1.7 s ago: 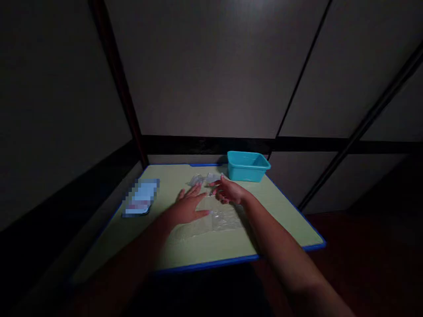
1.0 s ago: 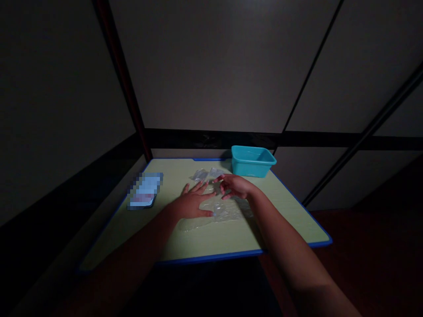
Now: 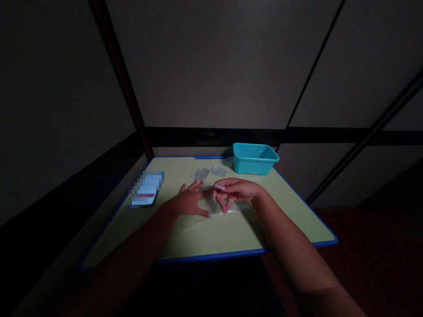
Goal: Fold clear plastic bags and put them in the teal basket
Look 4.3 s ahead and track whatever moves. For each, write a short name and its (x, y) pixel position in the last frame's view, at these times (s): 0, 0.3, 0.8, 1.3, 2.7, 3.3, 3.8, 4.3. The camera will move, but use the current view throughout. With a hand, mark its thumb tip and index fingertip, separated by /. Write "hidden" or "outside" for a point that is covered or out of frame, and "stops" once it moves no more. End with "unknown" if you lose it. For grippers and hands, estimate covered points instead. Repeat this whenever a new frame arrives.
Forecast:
left hand: (209, 218)/(212, 190) (206, 216)/(211, 187) (212, 207)/(212, 191) (210, 201)/(201, 199) (211, 208)/(205, 214) (213, 210)/(211, 185) (209, 226)/(208, 188) (212, 219)/(208, 186)
right hand: (218, 189)/(214, 196) (231, 198)/(208, 209) (220, 190)/(222, 192) (215, 186)/(210, 181) (215, 196)/(217, 180) (223, 212)/(218, 178) (212, 219)/(208, 183) (224, 223)/(212, 185)

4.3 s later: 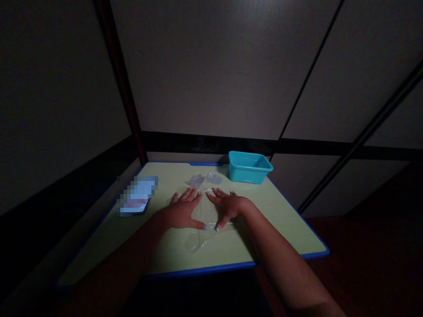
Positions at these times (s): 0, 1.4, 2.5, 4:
left hand: (206, 229)/(202, 194) (169, 167)/(194, 169) (216, 228)/(215, 187) (205, 207)/(201, 188)
right hand: (218, 233)/(207, 193) (224, 171)/(216, 164) (217, 229)/(206, 192) (220, 234)/(206, 197)

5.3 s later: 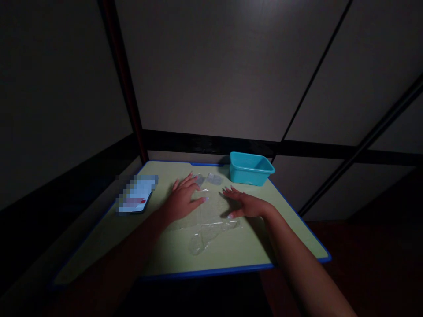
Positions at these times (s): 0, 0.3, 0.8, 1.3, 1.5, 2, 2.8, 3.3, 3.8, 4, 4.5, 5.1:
left hand: (205, 199)/(201, 193) (207, 226)/(192, 232) (202, 245)/(210, 205) (206, 237)/(210, 205) (208, 222)/(212, 205) (211, 209)/(210, 214) (216, 235)/(216, 226) (212, 228)/(208, 225) (211, 217)/(208, 218) (211, 215)/(207, 218) (205, 205)/(204, 210) (202, 205)/(203, 211)
right hand: (229, 220)/(223, 192) (226, 214)/(224, 191) (226, 210)/(225, 187) (228, 213)/(225, 187) (227, 210)/(225, 187) (227, 206)/(225, 189) (226, 208)/(225, 189) (226, 208)/(225, 190) (226, 208)/(222, 194) (225, 209)/(222, 194) (225, 198)/(227, 205) (229, 226)/(228, 218)

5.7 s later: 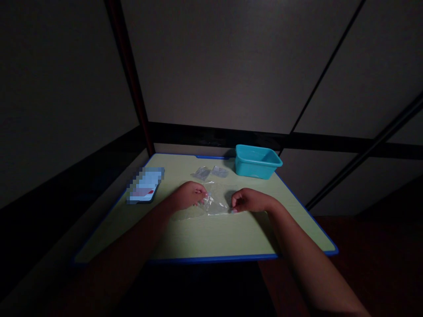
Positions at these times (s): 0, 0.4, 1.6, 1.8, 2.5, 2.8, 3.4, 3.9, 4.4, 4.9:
left hand: (206, 196)/(207, 199) (202, 197)/(202, 198) (200, 197)/(199, 200) (201, 197)/(200, 198) (213, 200)/(210, 183) (212, 199)/(211, 186) (206, 196)/(200, 182) (217, 198)/(214, 183) (235, 218)/(223, 195) (222, 209)/(213, 190)
right hand: (232, 214)/(235, 211) (231, 213)/(233, 210) (237, 211)/(231, 200) (240, 211)/(239, 202) (223, 195)/(220, 180) (216, 202)/(213, 185) (217, 204)/(215, 186) (219, 202)/(218, 184) (227, 197)/(224, 182) (222, 200)/(221, 186)

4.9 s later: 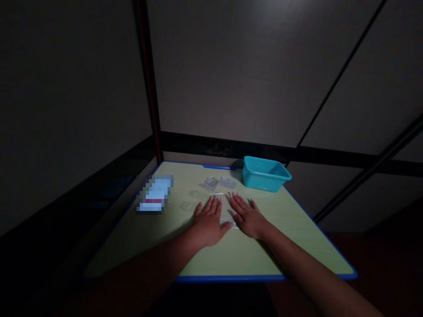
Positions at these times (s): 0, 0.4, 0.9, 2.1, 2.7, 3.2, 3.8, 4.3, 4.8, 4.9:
left hand: (233, 222)/(222, 201) (221, 210)/(206, 193) (215, 207)/(204, 190) (225, 210)/(217, 191) (226, 220)/(225, 202) (212, 188)/(210, 178) (209, 191)/(205, 183) (207, 190)/(203, 186) (208, 187)/(208, 184) (209, 188)/(209, 183)
right hand: (232, 212)/(230, 197) (235, 211)/(233, 195) (229, 217)/(227, 198) (242, 199)/(241, 186) (236, 203)/(232, 193) stops

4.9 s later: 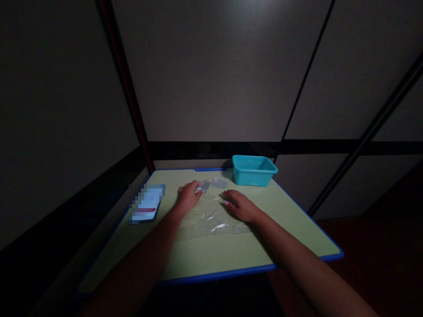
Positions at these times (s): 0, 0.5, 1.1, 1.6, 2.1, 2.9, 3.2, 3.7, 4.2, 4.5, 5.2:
left hand: (201, 190)/(201, 186) (200, 192)/(199, 185) (199, 193)/(199, 187) (195, 190)/(195, 189) (199, 192)/(196, 189) (195, 190)/(196, 191) (195, 188)/(197, 189) (201, 192)/(202, 189) (202, 193)/(201, 190) (198, 192)/(200, 193) (200, 199)/(200, 199)
right hand: (225, 203)/(221, 195) (229, 200)/(223, 193) (230, 198)/(226, 191) stops

